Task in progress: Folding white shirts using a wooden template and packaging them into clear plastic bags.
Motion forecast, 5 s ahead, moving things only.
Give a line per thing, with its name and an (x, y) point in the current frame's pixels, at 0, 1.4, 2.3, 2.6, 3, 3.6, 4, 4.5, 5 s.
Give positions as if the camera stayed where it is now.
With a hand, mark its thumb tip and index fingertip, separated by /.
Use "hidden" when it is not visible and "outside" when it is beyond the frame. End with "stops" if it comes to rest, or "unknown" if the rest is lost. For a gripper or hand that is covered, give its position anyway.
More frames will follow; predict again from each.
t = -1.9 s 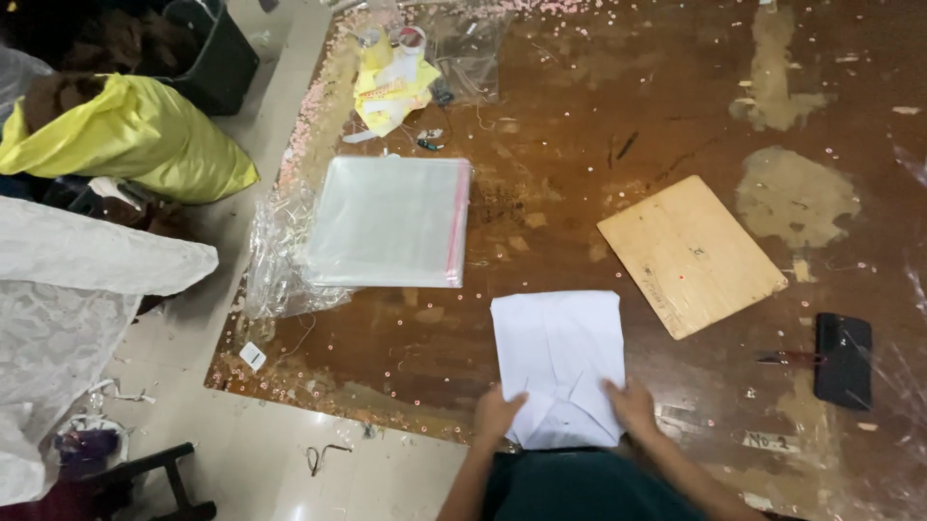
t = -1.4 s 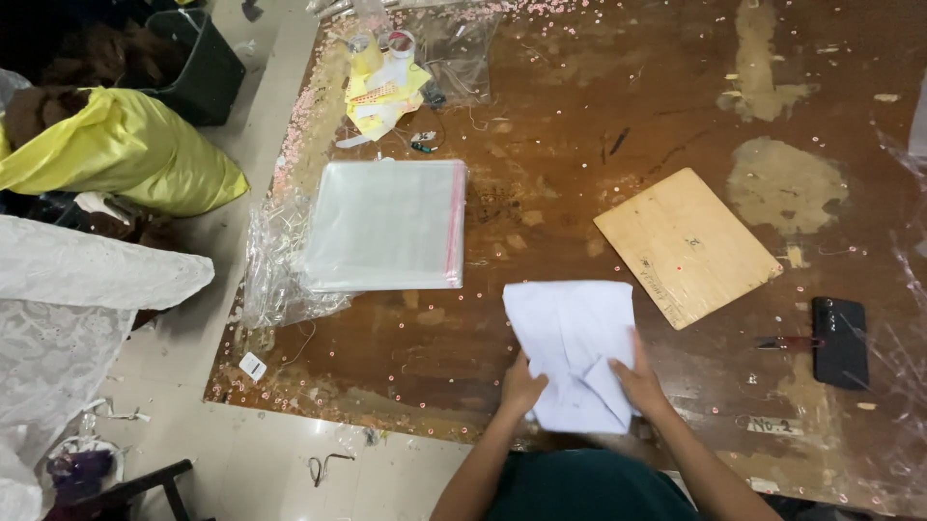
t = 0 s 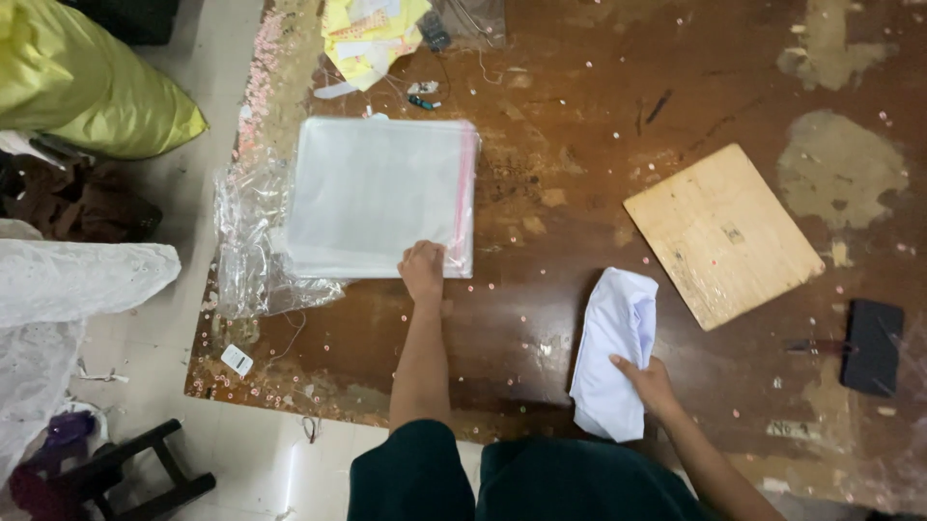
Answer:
white collared shirt: (614, 353) (700, 413) (636, 462) (629, 400) (602, 358) (584, 333) (592, 338) (599, 357) (642, 316)
clear plastic bag: (382, 198) (504, 359) (544, 363) (566, 357) (569, 328) (597, 362) (606, 377) (603, 362) (649, 327)
left hand: (441, 254)/(440, 250) (608, 404)/(595, 372) (592, 407)/(611, 403) (638, 439)/(653, 431) (652, 443)/(669, 424) (673, 476)/(678, 473) (696, 509)/(702, 472) (567, 406)/(523, 389) (712, 414)/(696, 372)
right hand: (612, 354)/(620, 366) (694, 420)/(702, 432) (644, 475)/(639, 459) (644, 429)/(645, 417) (617, 401)/(621, 393) (601, 362)/(607, 362) (594, 372)/(610, 343) (592, 430)/(593, 390) (620, 400)/(603, 375)

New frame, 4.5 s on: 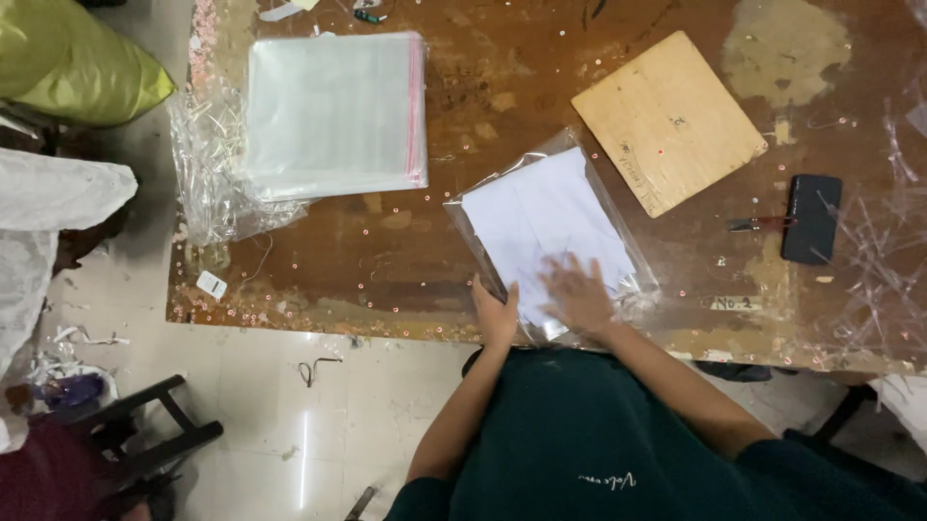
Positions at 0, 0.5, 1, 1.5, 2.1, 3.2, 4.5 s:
white collared shirt: (547, 236) (577, 179) (565, 205) (548, 187) stops
clear plastic bag: (552, 240) (584, 189) (568, 212) (553, 205) (551, 213) (550, 204) (548, 196)
left hand: (518, 282)/(479, 275) (631, 244)/(618, 211) (513, 297)/(499, 254) (502, 301)/(497, 272) (495, 297)/(504, 294) (486, 277)/(491, 283) (496, 300)/(493, 297)
right hand: (543, 305)/(544, 269) (569, 274)/(554, 257) (602, 289)/(611, 275) (591, 290)/(615, 267) (503, 309)/(506, 304) (898, 304)/(899, 317) (634, 283)/(621, 275)

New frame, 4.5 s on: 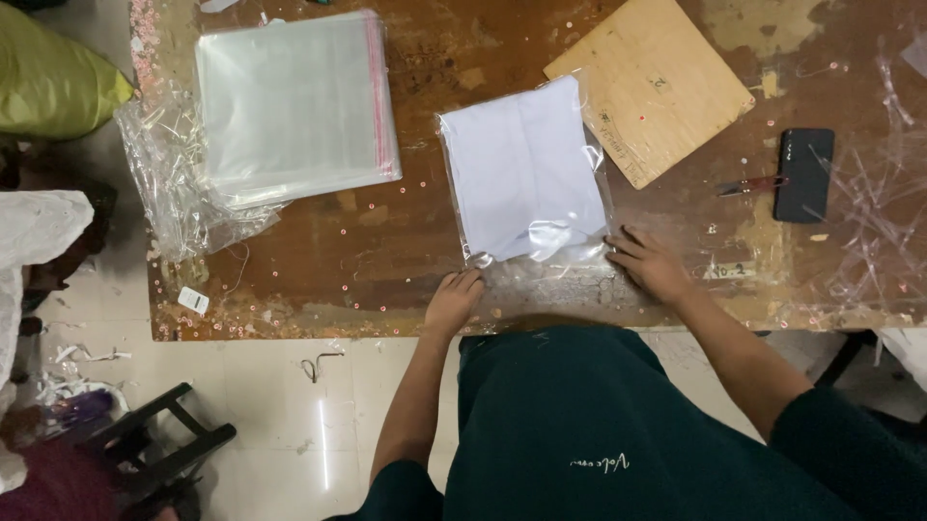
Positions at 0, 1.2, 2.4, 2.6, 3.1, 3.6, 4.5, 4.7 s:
white collared shirt: (523, 171) (529, 190) outside hidden hidden hidden hidden hidden
clear plastic bag: (526, 177) (529, 190) outside hidden hidden hidden hidden hidden
left hand: (482, 290)/(478, 288) (508, 287)/(511, 254) (558, 305)/(562, 296) (563, 291)/(568, 273) (573, 292)/(580, 268) (612, 419)/(632, 411) outside outside
right hand: (622, 261)/(608, 254) (593, 265)/(603, 229) outside (597, 120)/(593, 121) (598, 304)/(588, 274) (606, 414)/(624, 398) outside outside

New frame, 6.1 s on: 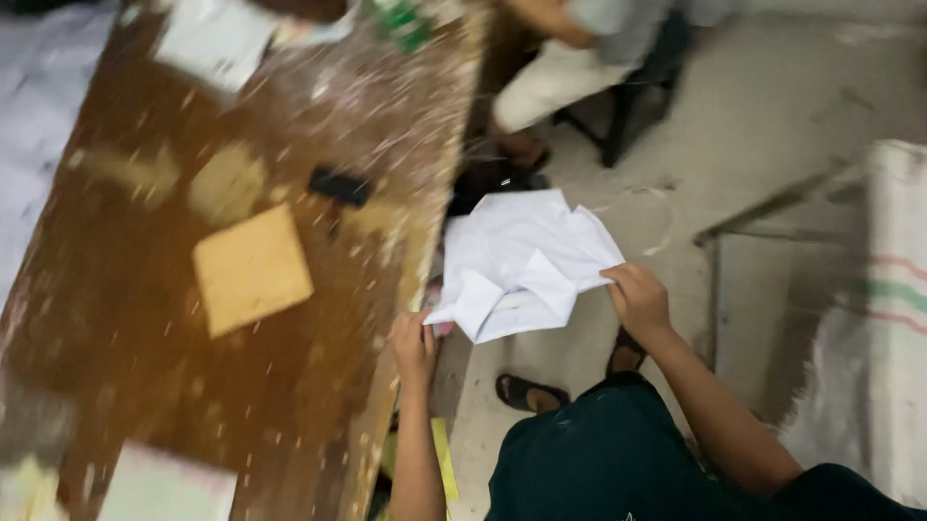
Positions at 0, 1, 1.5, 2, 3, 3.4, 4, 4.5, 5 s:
wooden folding board: (253, 269) (253, 269) (253, 269) (253, 269) (197, 215) (331, 362) (308, 424) stops
white collared shirt: (521, 263) (335, 328) (349, 357) (327, 358) (313, 361) stops
left hand: (428, 321)/(432, 315) (337, 492)/(338, 491) (307, 435)/(286, 437) (283, 428)/(264, 437) (334, 457)/(310, 475) outside outside outside (343, 471)/(361, 471)
right hand: (611, 279)/(602, 277) (249, 423)/(218, 419) (317, 348)/(312, 328) (297, 307)/(291, 290) (157, 192)/(159, 186) (278, 310)/(280, 302) (315, 424)/(299, 414) (367, 382)/(358, 370) (401, 310)/(404, 300)

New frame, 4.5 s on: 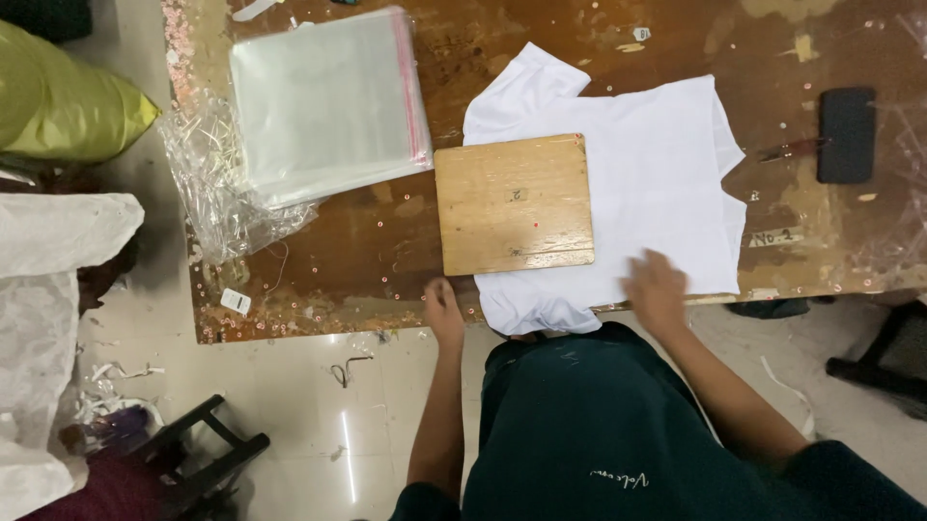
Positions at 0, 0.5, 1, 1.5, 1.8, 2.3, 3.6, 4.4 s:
white collared shirt: (605, 195) (612, 200) (622, 178) (618, 178) (612, 180) (613, 174) (596, 177) (598, 199)
left hand: (445, 285)/(442, 284) (556, 321)/(537, 318) (518, 224)/(527, 211) (555, 272)/(561, 246) (556, 271)/(562, 247) (556, 258)/(560, 231) (513, 79)/(506, 75) (521, 194)/(517, 193)
right hand: (625, 283)/(630, 264) (721, 288)/(734, 286) (715, 245)/(734, 235) (608, 269)/(614, 240) (711, 250)/(750, 235) (693, 239)/(730, 220) (677, 89)/(676, 86) (682, 153)/(695, 130)

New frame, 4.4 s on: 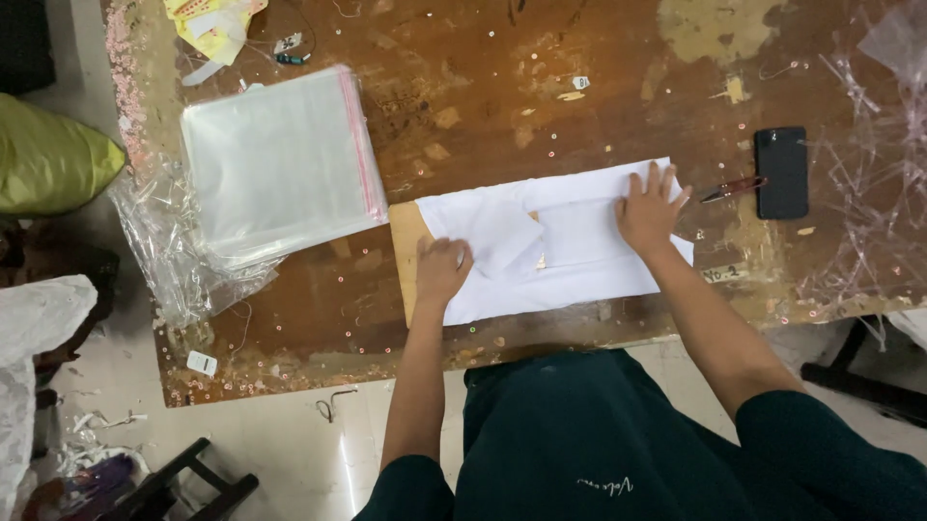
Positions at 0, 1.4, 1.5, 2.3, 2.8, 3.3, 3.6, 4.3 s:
wooden folding board: (461, 258) (461, 258) (461, 258) (461, 258) (461, 257) (502, 216) (519, 246) (519, 238)
white collared shirt: (550, 243) (549, 240) (546, 241) (478, 262) (471, 266) (454, 209) (491, 240) (500, 231)
left hand: (470, 249)/(466, 248) (681, 290)/(686, 256) (675, 284)/(680, 255) (440, 325)/(444, 318) (439, 331)/(430, 336) (403, 305)/(396, 297) (458, 321)/(466, 308) (461, 289)/(453, 283)
right hand: (622, 201)/(633, 178) (656, 173)/(662, 152) (658, 170)/(662, 163) (423, 205)/(423, 208) (452, 213)/(444, 193) (537, 178)/(520, 166) (578, 240)/(559, 233) (566, 237)/(577, 231)

